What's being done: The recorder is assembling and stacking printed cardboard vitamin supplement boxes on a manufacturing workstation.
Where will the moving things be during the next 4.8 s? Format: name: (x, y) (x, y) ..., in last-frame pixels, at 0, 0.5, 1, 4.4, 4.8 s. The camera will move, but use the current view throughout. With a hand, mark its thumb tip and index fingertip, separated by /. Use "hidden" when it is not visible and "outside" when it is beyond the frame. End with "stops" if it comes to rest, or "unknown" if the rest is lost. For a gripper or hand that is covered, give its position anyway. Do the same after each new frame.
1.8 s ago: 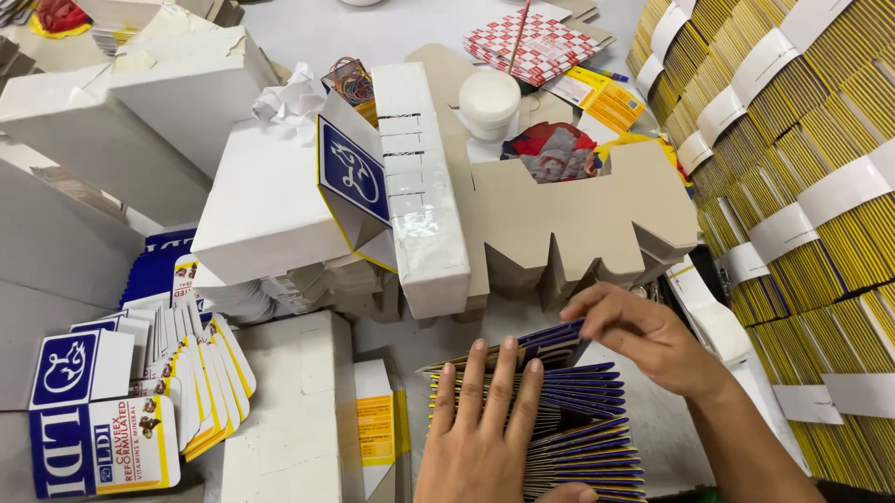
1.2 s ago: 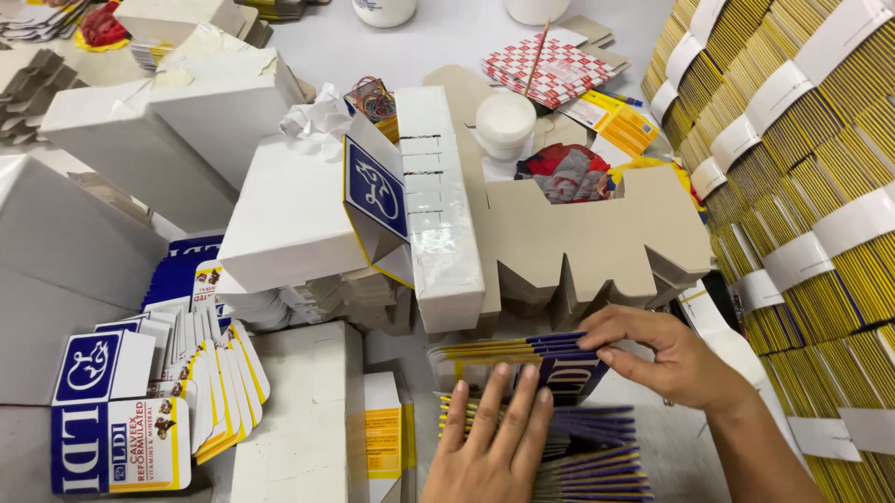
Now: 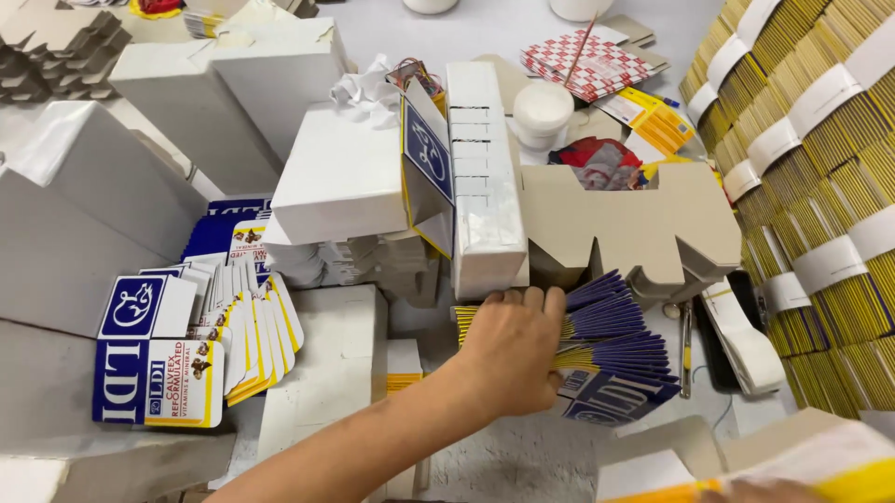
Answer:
stack of folded blue and yellow cartons: (580, 349) (586, 373) (586, 417) (561, 439) (573, 470)
left hand: (550, 377)/(547, 317) (602, 443)/(560, 276) (553, 464)/(573, 390) (468, 443)/(466, 402) (471, 488)/(459, 443)

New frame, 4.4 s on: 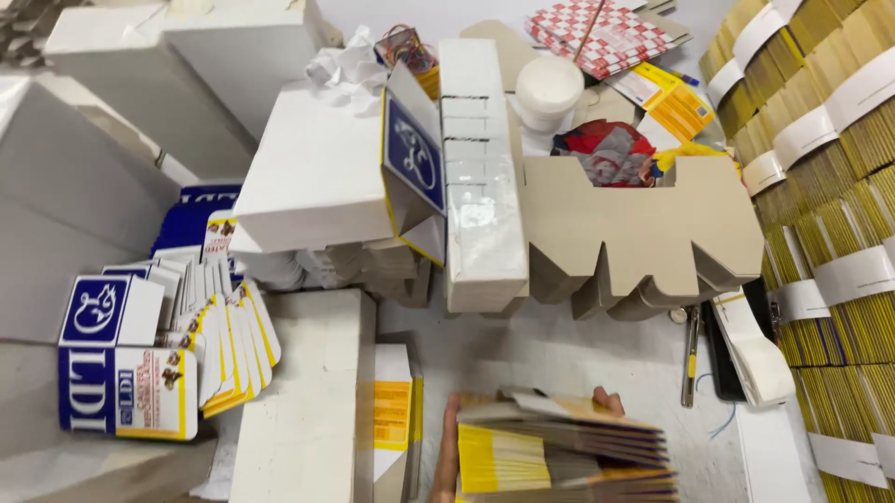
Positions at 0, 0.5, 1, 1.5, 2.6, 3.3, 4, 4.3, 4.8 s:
stack of folded blue and yellow cartons: (559, 450) (569, 470) (573, 489) (588, 475) outside outside outside outside outside
left hand: (461, 456)/(459, 405) (464, 488)/(453, 439) outside/(447, 419) outside/(474, 444) outside/(564, 478) outside/(511, 465) outside/(497, 470) outside/(495, 483) outside/(513, 457)

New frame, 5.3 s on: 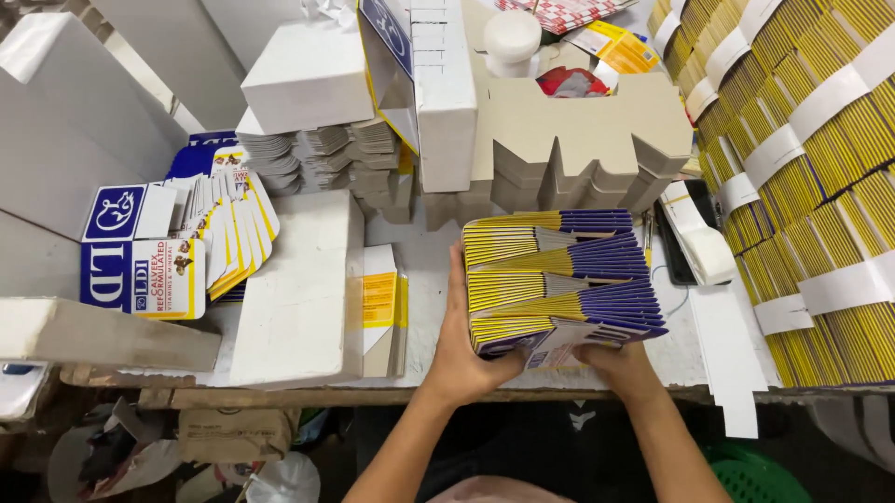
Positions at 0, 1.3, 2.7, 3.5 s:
left hand: (524, 353)/(453, 248) (518, 368)/(456, 255) (528, 357)/(452, 243) (512, 373)/(448, 212)
right hand: (576, 356)/(578, 308) (575, 369)/(576, 317) (573, 353)/(587, 306) (559, 362)/(570, 297)

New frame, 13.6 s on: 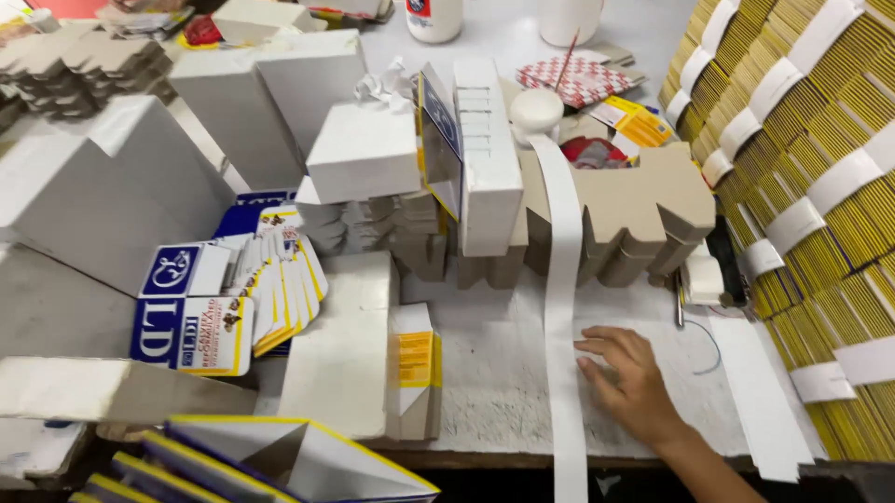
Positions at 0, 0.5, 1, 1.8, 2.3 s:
stack of folded blue and yellow cartons: hidden hidden (582, 437) (617, 377) (612, 365)
long white paper strip: (562, 328) (583, 343) (587, 279) stops
right hand: (584, 366)/(582, 349) (581, 419)/(582, 381) (687, 481)/(634, 372) (612, 447)/(618, 386) (617, 441)/(623, 406)

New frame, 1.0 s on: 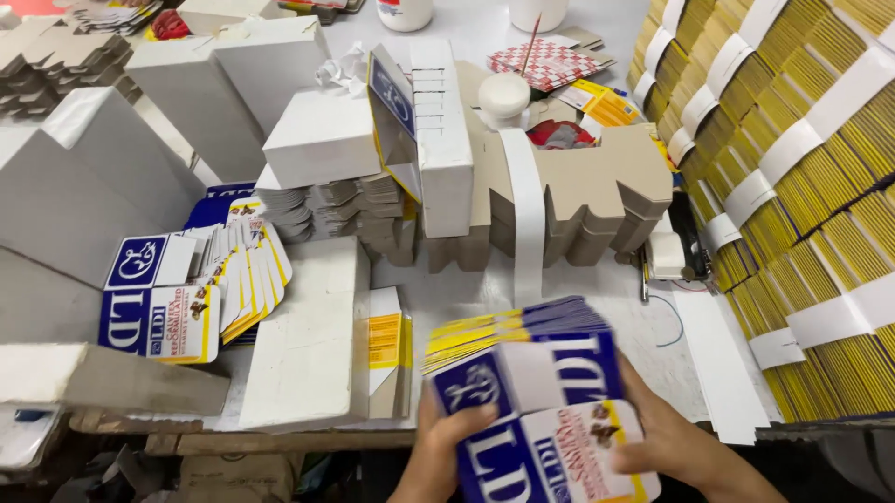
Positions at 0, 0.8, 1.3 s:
stack of folded blue and yellow cartons: (538, 405) (578, 351) (575, 341)
left hand: (491, 406)/(478, 351) (540, 412)/(478, 289) (534, 395)/(491, 296)
right hand: (631, 441)/(593, 345) (576, 420)/(583, 362) (584, 417)/(591, 384)

